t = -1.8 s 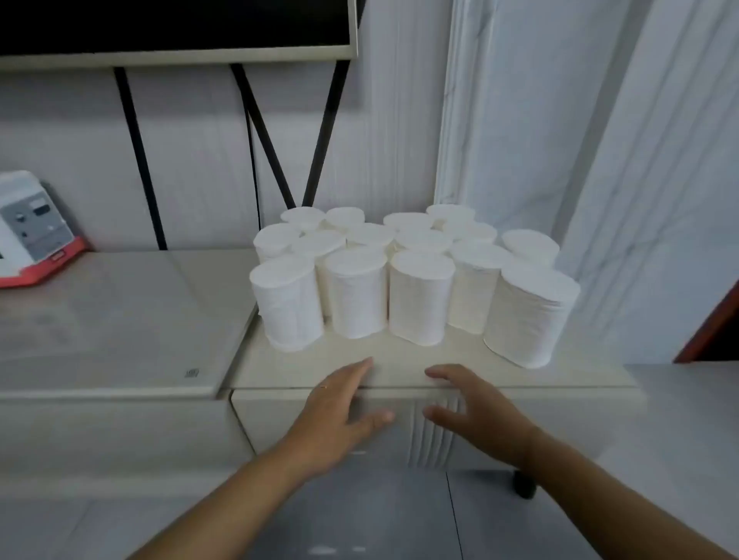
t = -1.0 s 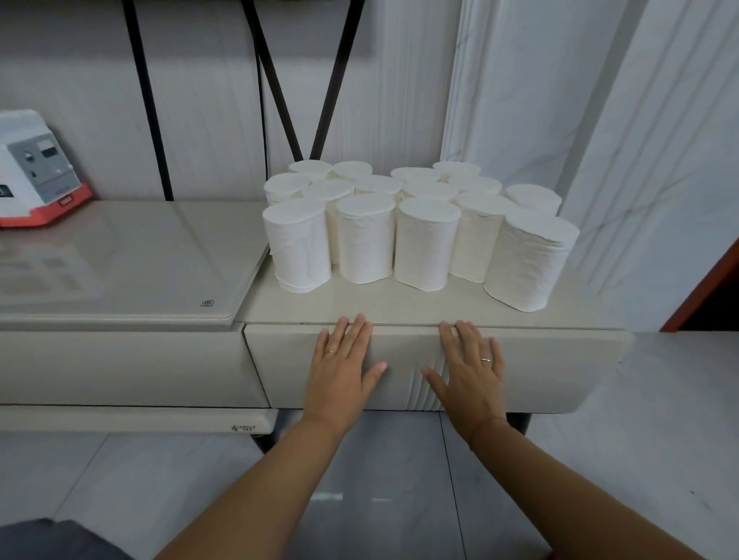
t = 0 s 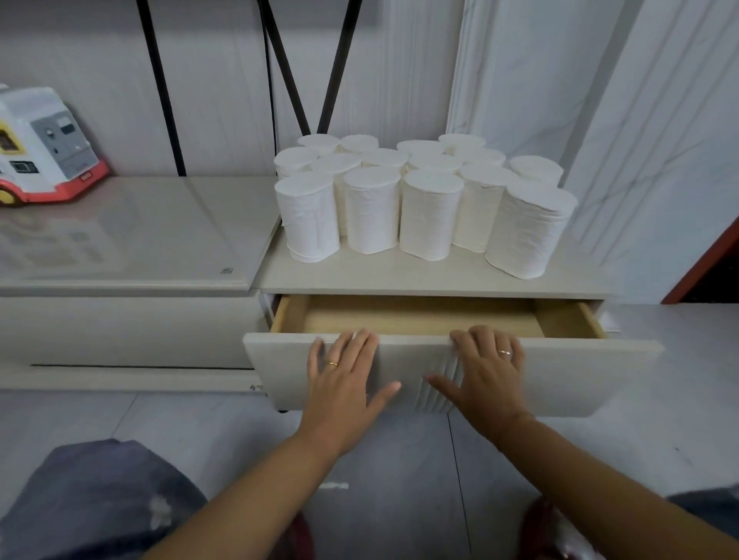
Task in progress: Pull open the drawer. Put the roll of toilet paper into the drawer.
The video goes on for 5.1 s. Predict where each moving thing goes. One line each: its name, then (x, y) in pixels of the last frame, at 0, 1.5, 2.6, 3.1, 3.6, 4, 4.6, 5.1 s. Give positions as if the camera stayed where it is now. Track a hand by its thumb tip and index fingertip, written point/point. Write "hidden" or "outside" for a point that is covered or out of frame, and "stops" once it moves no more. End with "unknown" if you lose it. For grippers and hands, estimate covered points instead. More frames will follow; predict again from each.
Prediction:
wooden drawer with cream front: (439, 358) (426, 409) stops
white toilet paper roll: (308, 216) (308, 216) (309, 289) (327, 348) (321, 343) (304, 337) (301, 326) (301, 326)
white toilet paper roll: (372, 209) (372, 209) (372, 209) (372, 209) (372, 209) (372, 209) (368, 211) (348, 242)
left hand: (396, 378)/(374, 332) (302, 346)/(292, 312) (289, 320)/(280, 298) (293, 322)/(282, 298) (298, 325)/(282, 298) (297, 328)/(286, 298) (309, 336)/(289, 297) (310, 337)/(295, 302)
right hand: (428, 372)/(454, 339) (323, 281)/(333, 228) (317, 311)/(328, 252) (322, 366)/(333, 313) (333, 334)/(343, 345) (316, 332)/(328, 351) (349, 205)/(369, 162) (330, 241)/(349, 200)

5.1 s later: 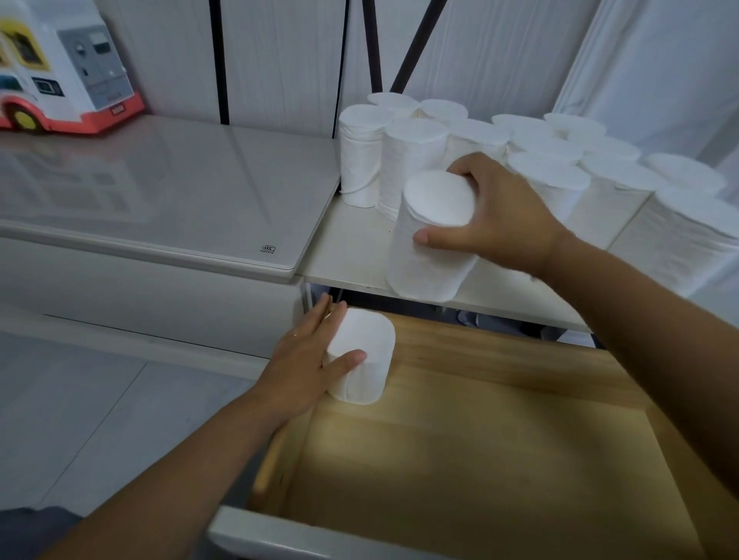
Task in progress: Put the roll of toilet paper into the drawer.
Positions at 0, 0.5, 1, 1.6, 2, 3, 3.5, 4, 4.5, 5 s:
white toilet paper roll: (433, 237) (440, 387) (412, 412) (344, 417) (355, 417) stops
white toilet paper roll: (552, 188) (552, 188) (552, 188) (552, 188) (525, 216) (458, 414) (438, 454) (340, 472) (327, 471) (327, 471)
left hand: (361, 349)/(344, 298) (356, 339)/(346, 297) (356, 337)/(345, 297) (360, 345)/(343, 297) (361, 346)/(346, 297) (361, 345)/(346, 297) (361, 344)/(346, 298) (361, 343)/(345, 297) (381, 350)/(369, 300) (419, 368)/(402, 308)
right hand: (415, 234)/(443, 180) (433, 417)/(440, 340) (421, 403)/(419, 373) (355, 402)/(359, 412) (517, 192)/(555, 147) (456, 429)/(448, 360) (452, 441)/(439, 422) (349, 469)/(358, 482) (440, 351)/(444, 354) (658, 248)/outside

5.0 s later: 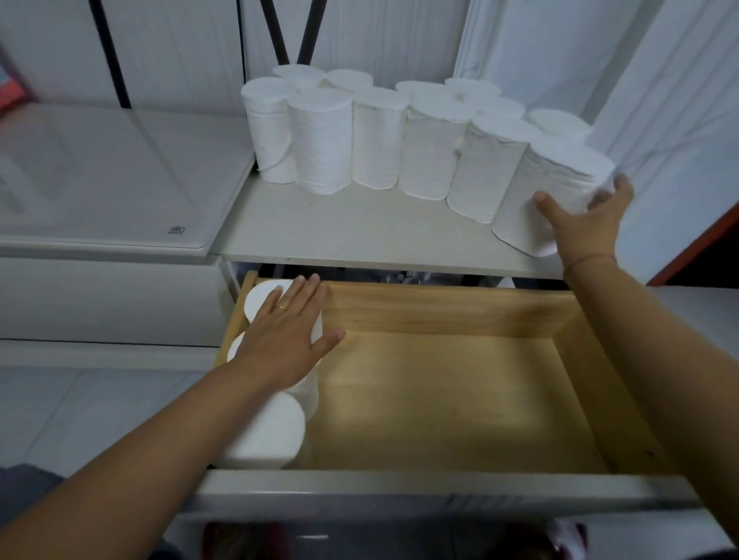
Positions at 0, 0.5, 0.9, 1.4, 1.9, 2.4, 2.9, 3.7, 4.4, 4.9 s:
white toilet paper roll: (551, 194) (473, 256) (394, 341) (357, 324) (369, 314) stops
white toilet paper roll with loose end: (490, 169) (490, 169) (490, 169) (490, 169) (490, 169) (489, 171) (476, 233) (438, 363) (353, 377) (360, 375)
left hand: (341, 326)/(323, 274) (339, 326)/(323, 273) (335, 317)/(320, 273) (341, 320)/(324, 272) (343, 326)/(337, 281) (341, 327)/(337, 280) (342, 324)/(337, 280) (341, 326)/(337, 280) (344, 327)/(336, 280) (358, 334)/(352, 285)
right hand: (535, 192)/(605, 177) (455, 282)/(464, 221) (392, 372)/(392, 310) (357, 311)/(364, 318) (445, 213)/(457, 217) (472, 164)/(515, 156) (465, 244)/(475, 198) (457, 364)/(437, 358) (358, 370)/(353, 372) (516, 198)/(554, 188)

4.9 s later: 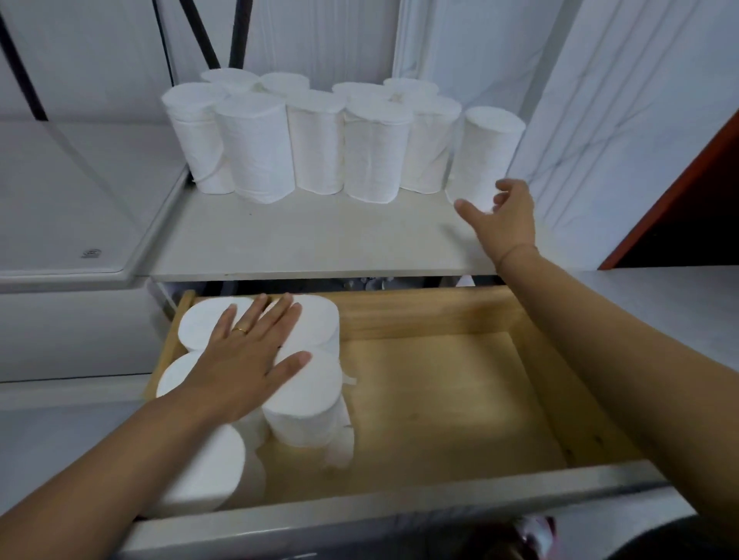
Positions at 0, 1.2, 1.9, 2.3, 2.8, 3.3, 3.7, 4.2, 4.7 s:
white toilet paper roll: (484, 156) (436, 283) (399, 438) (345, 455) (329, 457) (302, 459) stops
right hand: (456, 197)/(493, 185) (443, 327)/(420, 263) (416, 433)/(395, 426) (345, 445)/(339, 460) (329, 457)/(319, 441) (301, 462)/(309, 464) (321, 406)/(343, 411) (367, 165)/(404, 149) (351, 152)/(397, 136)

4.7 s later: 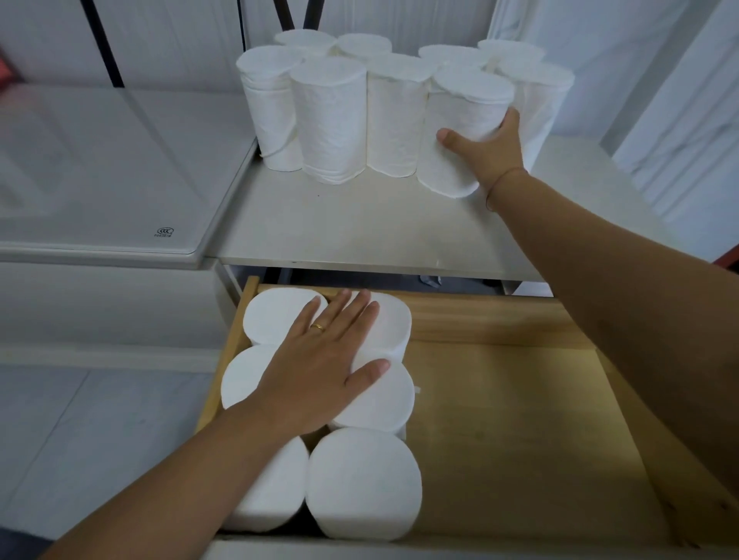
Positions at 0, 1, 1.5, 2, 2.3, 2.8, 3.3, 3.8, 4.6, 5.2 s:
white toilet paper roll: (462, 133) (490, 371) (469, 360) (471, 340) stops
white toilet paper roll: (538, 110) (538, 110) (538, 110) (538, 110) (538, 110) (523, 119) (634, 251) (568, 362) (471, 418) (460, 413)
left hand: (382, 354)/(375, 293) (383, 358)/(376, 293) (425, 356)/(415, 293) (461, 345)/(457, 281) (456, 313)/(436, 253) (453, 309)/(428, 246) (454, 315)/(433, 248) (454, 344)/(441, 285) (450, 342)/(439, 286) (438, 310)/(420, 247)
right hand: (438, 129)/(490, 111) (489, 407)/(479, 336) (476, 341)/(467, 344) (477, 303)/(474, 336) (537, 151)/(566, 147) (495, 121)/(536, 106) (604, 291)/(574, 225) (556, 397)/(550, 331) (482, 400)/(459, 398) (487, 289)/(529, 320)

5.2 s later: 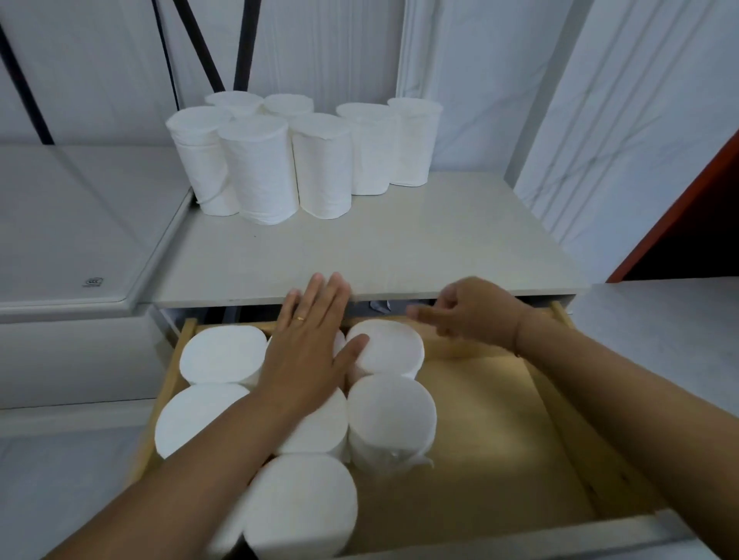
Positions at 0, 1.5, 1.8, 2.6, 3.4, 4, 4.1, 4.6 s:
white toilet paper roll: (391, 423) (391, 423) (391, 423) (391, 423) (391, 423) (391, 423) (391, 423) (413, 407)
white toilet paper roll: (322, 165) (456, 252) (503, 347) (493, 425) (431, 487) (436, 488) (437, 487) (454, 478)
left hand: (363, 330)/(345, 276) (396, 354)/(382, 298) (403, 375)/(394, 318) (403, 375)/(393, 319) (400, 368)/(391, 317) (418, 426)/(399, 327) (419, 423)/(399, 325) (435, 406)/(401, 324)
right hand: (404, 307)/(446, 331) (452, 284)/(453, 232) (506, 386)/(493, 321) (520, 427)/(480, 397) (435, 486)/(433, 493) (441, 491)/(436, 493) (445, 493)/(438, 495) (465, 470)/(441, 461)

